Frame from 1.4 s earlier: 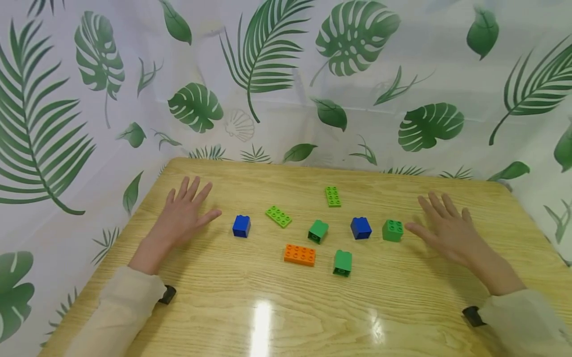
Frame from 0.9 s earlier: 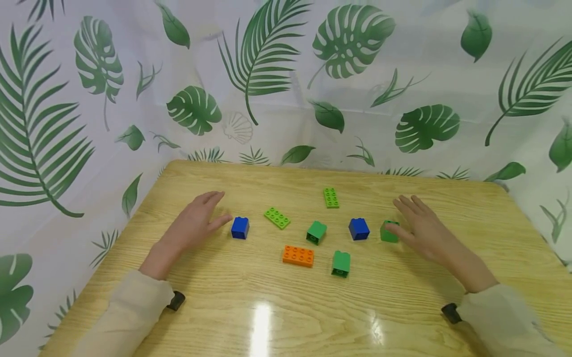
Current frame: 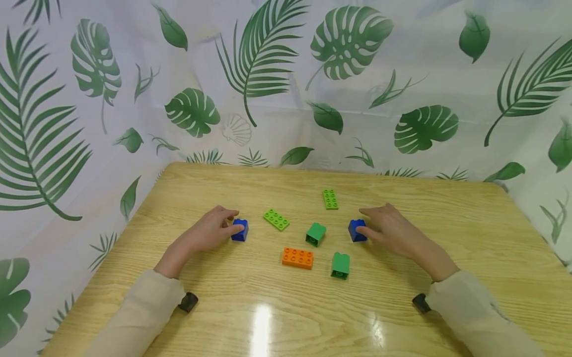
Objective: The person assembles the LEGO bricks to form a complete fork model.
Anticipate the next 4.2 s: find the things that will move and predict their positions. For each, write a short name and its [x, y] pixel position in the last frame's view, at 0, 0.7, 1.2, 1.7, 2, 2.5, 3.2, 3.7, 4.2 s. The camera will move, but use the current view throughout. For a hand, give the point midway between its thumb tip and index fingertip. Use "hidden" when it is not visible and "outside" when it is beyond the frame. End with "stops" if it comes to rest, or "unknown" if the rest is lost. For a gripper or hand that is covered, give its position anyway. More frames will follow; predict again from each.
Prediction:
blue square brick: [240, 230] [240, 230] [240, 230] [238, 233] [237, 236] [236, 239] [237, 240] [243, 253] [258, 270]
blue square brick: [357, 230] [357, 230] [357, 231] [362, 236] [363, 239] [362, 240] [364, 240] [373, 241] [373, 242]
left hand: [254, 216] [255, 219] [255, 219] [253, 226] [251, 231] [252, 234] [253, 233] [258, 247] [272, 264]
right hand: [361, 217] [358, 221] [357, 222] [362, 231] [365, 233] [367, 237] [365, 234] [372, 234] [372, 237]

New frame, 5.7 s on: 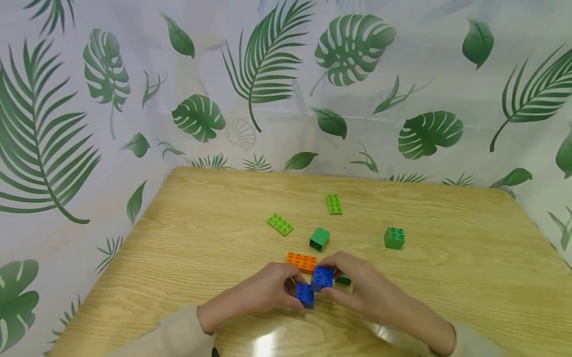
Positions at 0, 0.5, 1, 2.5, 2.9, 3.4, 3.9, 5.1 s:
blue square brick: [305, 295] [306, 299] [307, 301] [307, 302] [307, 301] [308, 301] [308, 301] [314, 308]
blue square brick: [323, 278] [312, 285] [310, 287] [309, 289] [309, 288] [309, 288] [309, 288] [317, 295]
right hand: [326, 271] [317, 278] [314, 279] [314, 280] [313, 281] [313, 282] [314, 283] [322, 291]

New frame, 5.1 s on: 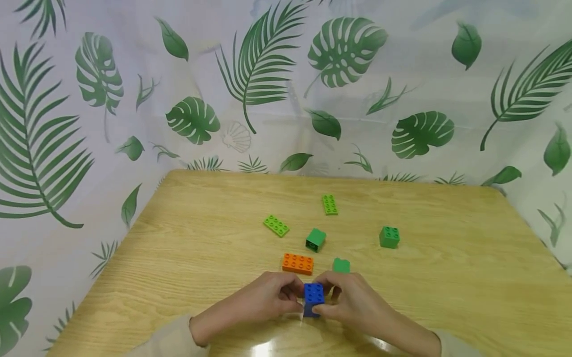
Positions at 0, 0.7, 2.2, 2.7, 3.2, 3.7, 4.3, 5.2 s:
blue square brick: [311, 308] [343, 306] [410, 277] [419, 266] [422, 265] [425, 261] stops
blue square brick: [314, 295] [352, 295] [423, 265] [433, 255] stops
left hand: [312, 293] [291, 257] [277, 219] [279, 217] [285, 217] [289, 221] [289, 222] [281, 227]
right hand: [318, 291] [350, 289] [416, 259] [426, 250] [424, 243] [420, 228] [398, 208] [355, 198]

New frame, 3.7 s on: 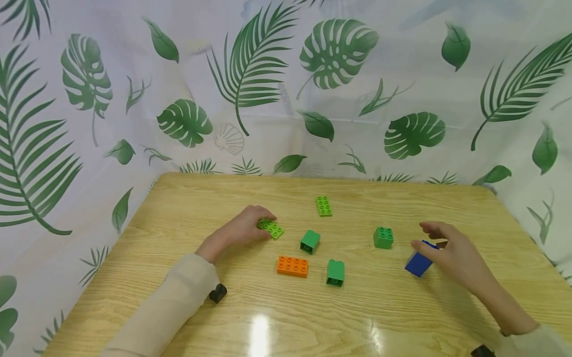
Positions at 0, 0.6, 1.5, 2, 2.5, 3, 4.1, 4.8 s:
lime green flat plate: [270, 228] [271, 229] [263, 234] [258, 241] stops
lime green flat plate: [324, 206] [324, 206] [324, 206] [324, 206] [324, 206] [323, 206] [321, 207] [332, 221]
left hand: [283, 223] [283, 224] [275, 229] [269, 236] stops
right hand: [413, 228] [391, 209] [349, 199] [337, 198] [334, 198] [328, 207] [327, 205] [338, 219]

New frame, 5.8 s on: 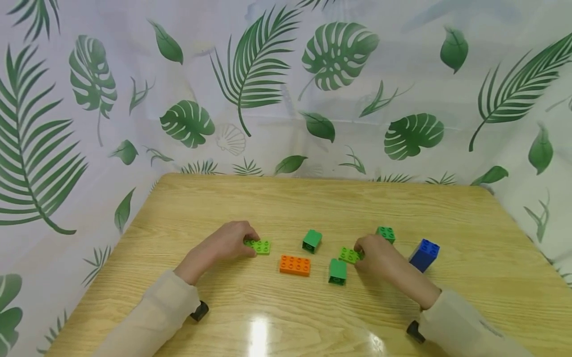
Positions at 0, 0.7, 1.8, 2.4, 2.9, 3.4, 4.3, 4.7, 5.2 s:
lime green flat plate: [257, 247] [250, 268] [283, 302] [291, 303] stops
lime green flat plate: [353, 257] [368, 281] [338, 306] [322, 307] stops
left hand: [268, 242] [262, 261] [293, 294] [300, 295] stops
right hand: [357, 252] [372, 275] [344, 298] [329, 299] [328, 299] [329, 297] [354, 261] [345, 257] [340, 260]

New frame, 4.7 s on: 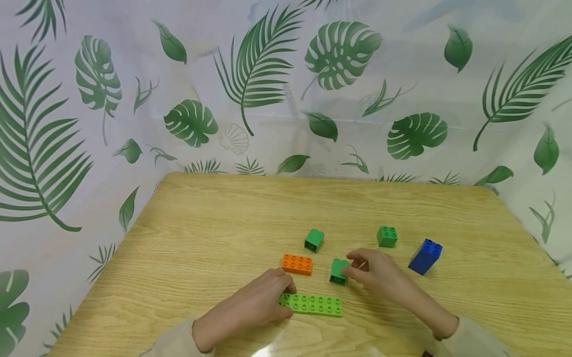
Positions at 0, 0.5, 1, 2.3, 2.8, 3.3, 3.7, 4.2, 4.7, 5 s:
green square brick: [339, 272] [339, 271] [338, 276] [337, 298] [337, 300] stops
left hand: [302, 294] [302, 294] [302, 295] [317, 297] stops
right hand: [348, 257] [342, 259] [342, 266] [338, 291] [337, 294] [336, 295] [335, 296] [334, 296] [334, 296] [344, 267]

